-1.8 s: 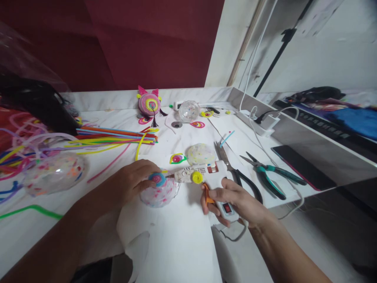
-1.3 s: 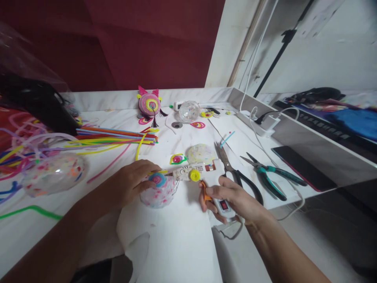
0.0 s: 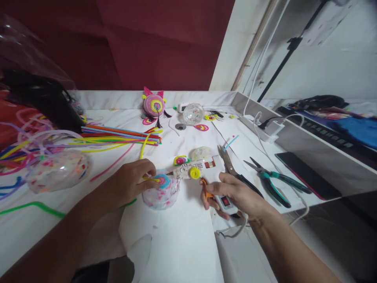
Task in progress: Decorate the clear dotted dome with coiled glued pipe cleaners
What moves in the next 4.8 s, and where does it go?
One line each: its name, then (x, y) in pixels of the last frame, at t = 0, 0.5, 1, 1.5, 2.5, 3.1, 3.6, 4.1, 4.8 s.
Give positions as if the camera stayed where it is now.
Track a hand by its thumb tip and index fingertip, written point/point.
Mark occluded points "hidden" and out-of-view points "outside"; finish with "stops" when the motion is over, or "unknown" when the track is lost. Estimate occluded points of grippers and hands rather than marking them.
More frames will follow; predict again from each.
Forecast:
white hot glue gun: (209, 171) (205, 164) (196, 159) (190, 157) (173, 158) (165, 163) (163, 174) (170, 187) (200, 201)
yellow pipe cleaner: (141, 153) (140, 152) (137, 153) (136, 153) (133, 157) (134, 156) (136, 155) (134, 157) (133, 157)
left hand: (160, 180)/(153, 179) (152, 178)/(150, 181) (148, 176)/(148, 183) (147, 177)/(148, 184) (146, 179)/(145, 188) (148, 180)/(150, 187) (145, 182)/(157, 185) (142, 182)/(149, 188) (146, 184)/(146, 191)
right hand: (205, 192)/(214, 202) (200, 182)/(211, 192) (196, 178)/(210, 180) (190, 175)/(204, 184) (174, 184)/(191, 188) (173, 192)/(185, 195) (174, 201)/(183, 207) (178, 217)/(195, 235) (196, 231)/(220, 247)

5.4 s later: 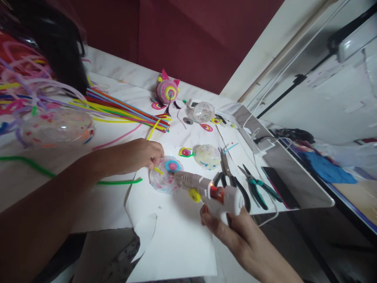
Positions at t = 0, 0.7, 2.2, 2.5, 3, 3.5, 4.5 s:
white hot glue gun: (214, 197) (209, 209) (221, 209) (215, 213) (197, 212) (185, 214) (220, 188)
right hand: (204, 213)/(201, 215) (202, 224)/(196, 213) (211, 221)/(206, 216) (206, 227)/(203, 214) (195, 227)/(189, 219) (186, 232)/(181, 222) (209, 206)/(211, 222)

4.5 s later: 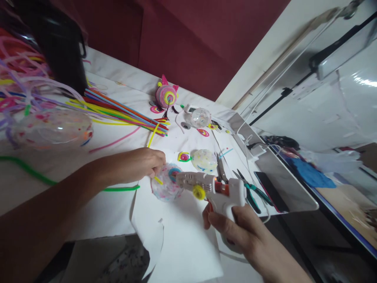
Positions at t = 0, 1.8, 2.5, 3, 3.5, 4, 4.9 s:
white hot glue gun: (219, 193) (240, 173) (247, 177) (238, 197) (236, 198) (234, 177) (225, 172)
yellow pipe cleaner: (150, 141) (158, 144) (159, 143) (159, 144) (156, 140) (152, 137) (163, 138)
clear dotted dome with blue and pink coil: (167, 182) (175, 186) (177, 186) stops
left hand: (156, 171)/(154, 179) (163, 173)/(156, 184) (163, 173)/(155, 184) (163, 173)/(160, 184) (158, 166)/(149, 179) (153, 160)/(159, 162) (167, 161)/(161, 170)
right hand: (209, 211)/(210, 227) (231, 192)/(241, 209) (234, 197)/(226, 206) (223, 212)/(219, 208) (238, 204)/(227, 188) (240, 189)/(235, 184) (224, 185)/(226, 178)

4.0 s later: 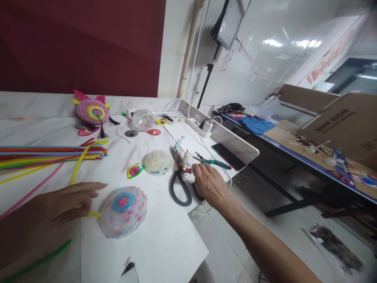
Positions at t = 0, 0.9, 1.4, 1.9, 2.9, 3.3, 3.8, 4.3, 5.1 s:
white hot glue gun: (187, 168) (178, 167) (177, 162) stops
yellow pipe cleaner: (74, 175) (76, 175) (70, 183) (14, 208) (113, 186) (118, 187) (7, 260) outside outside
left hand: (86, 201)/(101, 197) (92, 199)/(93, 210) (103, 203)/(108, 209) (82, 190)/(90, 184) (99, 194)/(114, 185) (105, 195)/(118, 189) (119, 205)/(124, 191) (120, 205)/(124, 195) (113, 202)/(122, 204)
right hand: (198, 175)/(194, 172) (183, 179)/(183, 171) (116, 208)/(114, 209) (143, 179)/(137, 188) (131, 191)/(130, 189) (133, 191)/(130, 191) (132, 192)/(130, 193) (131, 193)/(128, 195) (138, 196)/(134, 198)

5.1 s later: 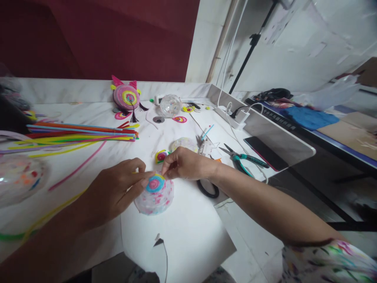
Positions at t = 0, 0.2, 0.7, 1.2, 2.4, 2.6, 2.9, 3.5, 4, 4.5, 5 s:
yellow pipe cleaner: (70, 202) (69, 202) (65, 204) (64, 205) (41, 215) (120, 195) (121, 196) (116, 212) (130, 273) (133, 280) outside
clear dotted dome with blue and pink coil: (154, 194) (154, 195) (154, 198) (152, 201) (150, 204) (150, 204) (151, 204) (152, 204) stops
left hand: (146, 179)/(152, 182) (145, 181)/(152, 183) (144, 182)/(154, 182) (144, 185)/(153, 184) (135, 186)/(142, 193) (136, 186)/(141, 197) (137, 188)/(140, 199) (136, 199)/(141, 202) (137, 205)/(142, 204) (138, 209)/(141, 199) (134, 210)/(142, 199)
right hand: (166, 178)/(163, 179) (167, 177)/(163, 180) (165, 176)/(160, 182) (162, 180)/(160, 183) (149, 187)/(157, 191) (149, 187)/(156, 191) (149, 190)/(158, 191) (149, 192)/(157, 192) (150, 189)/(157, 191) (152, 189)/(157, 191) (153, 187)/(156, 191)

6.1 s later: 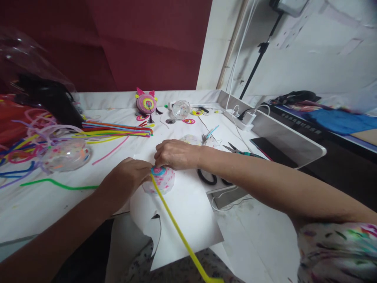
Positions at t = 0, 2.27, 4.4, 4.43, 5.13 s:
yellow pipe cleaner: (178, 228) (190, 188) (181, 163) (181, 163) (173, 161)
left hand: (148, 174)/(151, 178) (150, 170)/(150, 170) (153, 169)/(149, 174) stops

